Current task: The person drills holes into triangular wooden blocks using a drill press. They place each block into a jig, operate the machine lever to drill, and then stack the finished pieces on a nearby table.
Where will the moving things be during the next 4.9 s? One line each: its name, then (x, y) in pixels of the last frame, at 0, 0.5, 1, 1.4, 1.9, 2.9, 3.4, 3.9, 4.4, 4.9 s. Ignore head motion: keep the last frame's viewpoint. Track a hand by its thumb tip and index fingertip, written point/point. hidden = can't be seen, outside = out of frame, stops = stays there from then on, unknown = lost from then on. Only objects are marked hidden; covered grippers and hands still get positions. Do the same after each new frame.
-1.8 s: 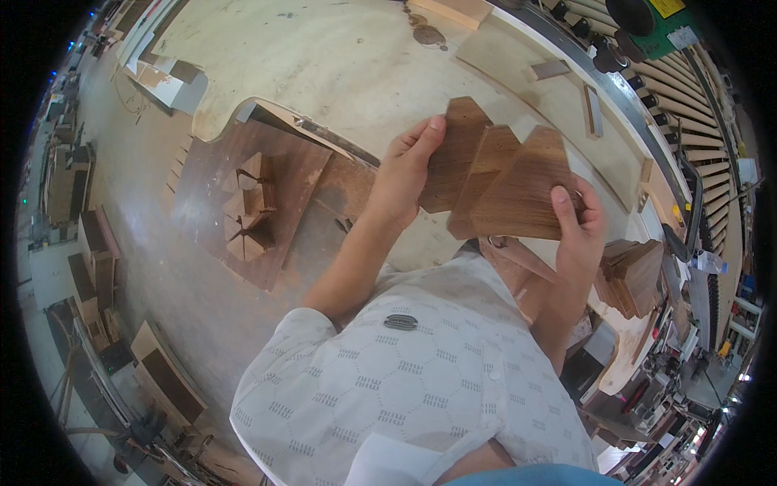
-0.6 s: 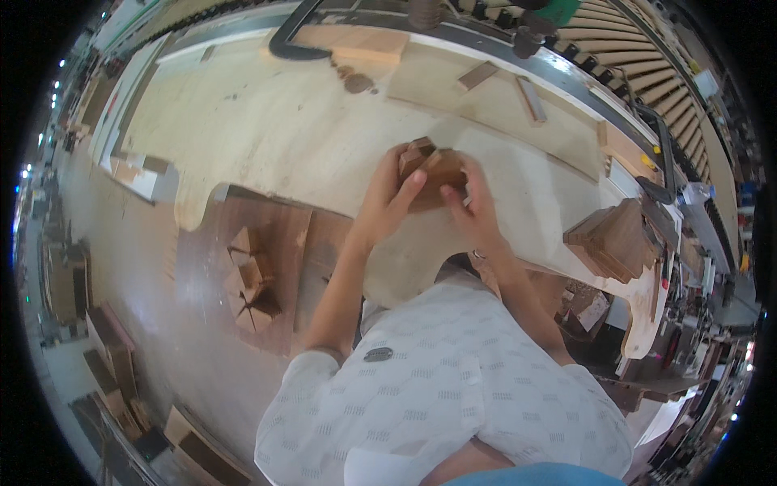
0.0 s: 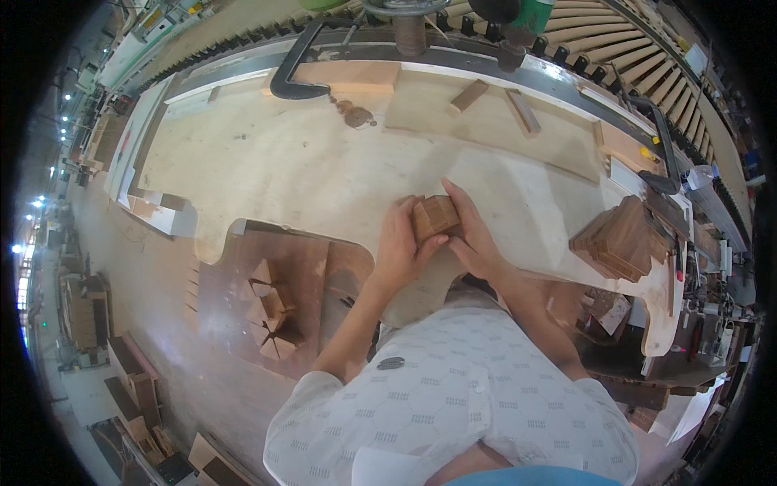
small stack of triangular wooden blocks: (436, 217) (339, 186) (324, 206) (266, 145) (260, 152) (250, 165) stops
triangular wooden block: (624, 234) (624, 234) (624, 234) (624, 234) (624, 234) (624, 234) (596, 213) (638, 211) (545, 144) (482, 104)
left hand: (444, 236)/(416, 196) (321, 178)/(316, 176) (300, 200)/(300, 198) (241, 137)/(242, 146) (253, 150)/(254, 158) (571, 369)/(575, 359) (572, 248)/(580, 226) (609, 246)/(617, 192) (525, 179)/(527, 146) (473, 137)/(469, 110)
right hand: (448, 238)/(449, 184) (480, 156)/(483, 138) (488, 147)/(493, 140) (487, 142)/(492, 134) (492, 144)/(498, 136) (589, 283)/(625, 263) (602, 256)/(622, 241) (635, 250)/(662, 237) (557, 181)/(574, 171) (502, 132)/(510, 125)

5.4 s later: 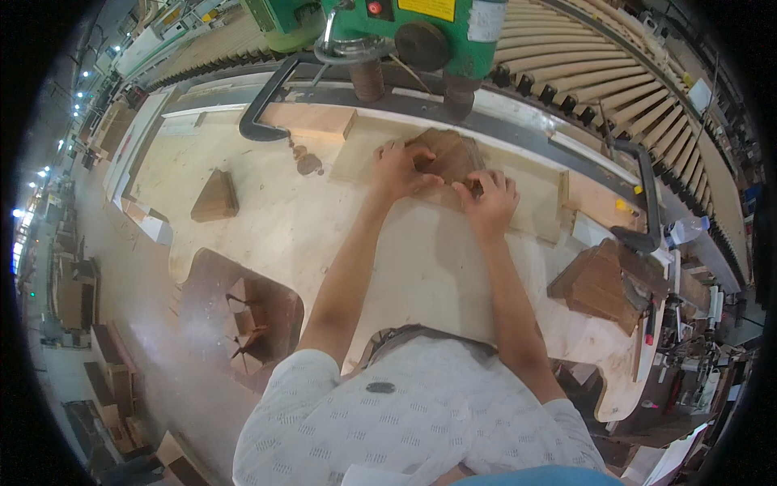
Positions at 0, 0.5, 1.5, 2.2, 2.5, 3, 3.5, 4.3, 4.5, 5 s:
triangular wooden block: (444, 157) (461, 162) (447, 161) (449, 164) (450, 162) (450, 163) (447, 162) (450, 163) stops
drill press feed lever: hidden hidden hidden (548, 71) (530, 87) hidden hidden hidden (540, 73) hidden
right hand: (456, 188)/(470, 182) (601, 27)/(581, 19) outside/(582, 4) (564, 75)/(554, 75) (536, 77)/(528, 85) (508, 68)/(500, 86) (495, 64)/(487, 77) (490, 69)/(483, 81) (558, 69)/(555, 73) (557, 3)/(554, 2)

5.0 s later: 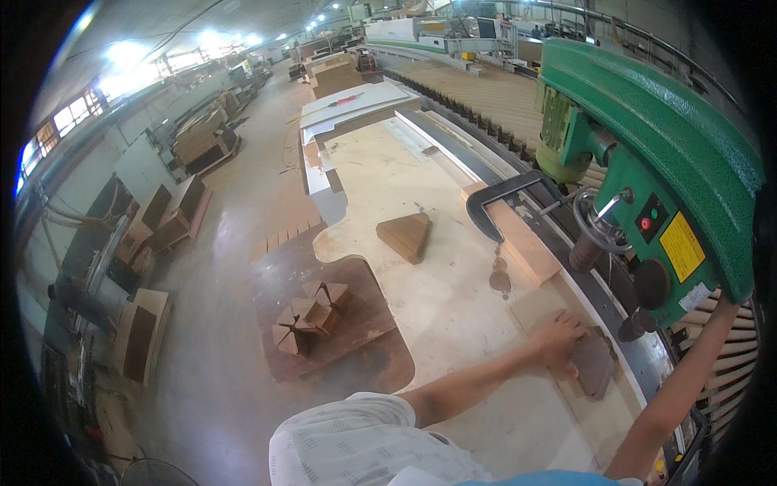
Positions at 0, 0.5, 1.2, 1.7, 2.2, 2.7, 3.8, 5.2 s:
triangular wooden block: (592, 362) (580, 355) (544, 379) (558, 418) (576, 372) (586, 350) (581, 356) (587, 358)
left hand: (571, 375)/(586, 340) (577, 362)/(575, 342) (561, 275)/(577, 292) (570, 292)/(572, 277) (581, 304)/(584, 299) (563, 371)/(594, 320) (558, 367)/(571, 327) (566, 367)/(577, 328)
right hand: (737, 266)/(736, 262) (591, 373)/(606, 368) (540, 407)/(560, 396) (561, 425)/(574, 406) (579, 381)/(610, 368) (573, 377)/(590, 368) (688, 193)/(679, 197) (674, 315)/(666, 323)

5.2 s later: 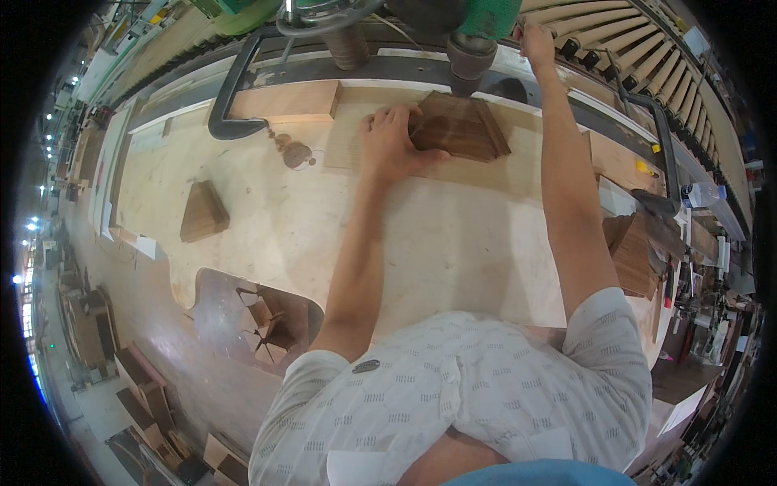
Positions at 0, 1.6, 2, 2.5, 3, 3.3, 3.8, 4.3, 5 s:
triangular wooden block: (455, 130) (459, 129) (458, 128) (454, 164) (453, 230) (454, 230) (465, 231) (455, 146) (445, 124)
left hand: (443, 156)/(415, 114) (446, 157)/(420, 111) (447, 155)/(426, 110) (421, 113)/(417, 123) (369, 89)/(400, 106) (373, 87)/(403, 104) (376, 86)/(403, 103) (374, 88)/(400, 99) (418, 107)/(411, 100)
right hand: (518, 23)/(516, 36) (537, 23)/(531, 31) unknown

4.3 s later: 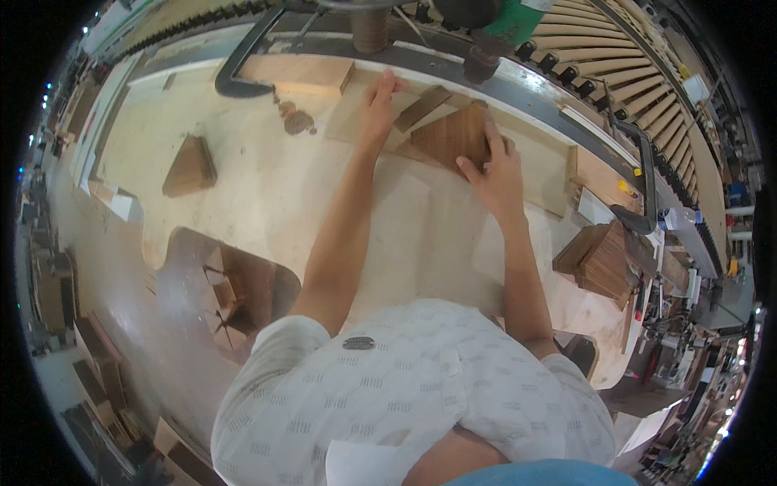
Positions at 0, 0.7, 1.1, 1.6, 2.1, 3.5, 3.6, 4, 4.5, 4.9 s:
triangular wooden block: (454, 139) (448, 118) (452, 117) (461, 122) stops
drill press feed lever: hidden hidden hidden hidden hidden (521, 58) (519, 60) (526, 57) (535, 54) (543, 51)
left hand: (388, 73)/(408, 89) (425, 98)/(418, 92) (441, 147)/(427, 97) (449, 147)/(434, 102) (444, 149)/(428, 105) (443, 149)/(427, 106) stops
right hand: (461, 162)/(483, 133) (457, 153)/(473, 130) (479, 127)/(485, 117) outside outside (530, 53)/(515, 52) (528, 52)/(511, 51) (505, 40)/(497, 48) (499, 35)/(491, 44) (555, 58)/(548, 52)

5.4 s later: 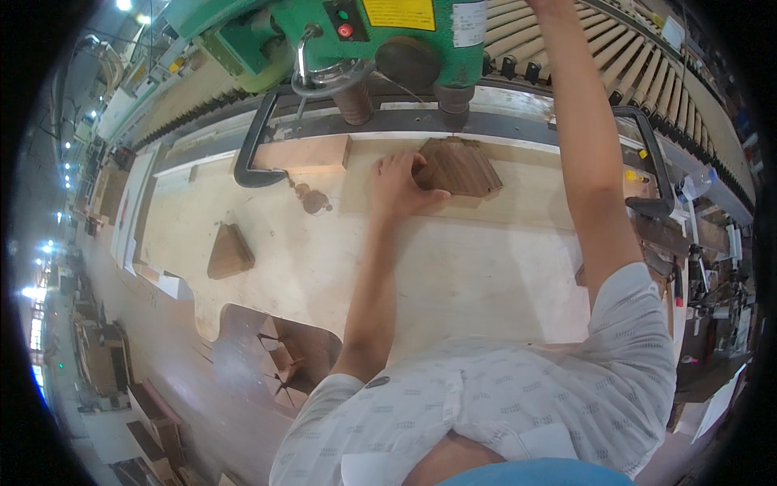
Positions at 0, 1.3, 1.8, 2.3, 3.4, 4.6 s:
triangular wooden block: (455, 169) (437, 199) (451, 195) (486, 218) (564, 229) (557, 230)
left hand: (445, 194)/(422, 162) (385, 138)/(407, 150) (420, 151)/(428, 164) (364, 142)/(388, 152) (530, 213)/(520, 164) (511, 192)/(509, 168)
right hand: outside (476, 218)/(489, 191) (461, 213)/(475, 179) (501, 216)/(512, 190) (579, 240)/(587, 215) (576, 236)/(578, 217)

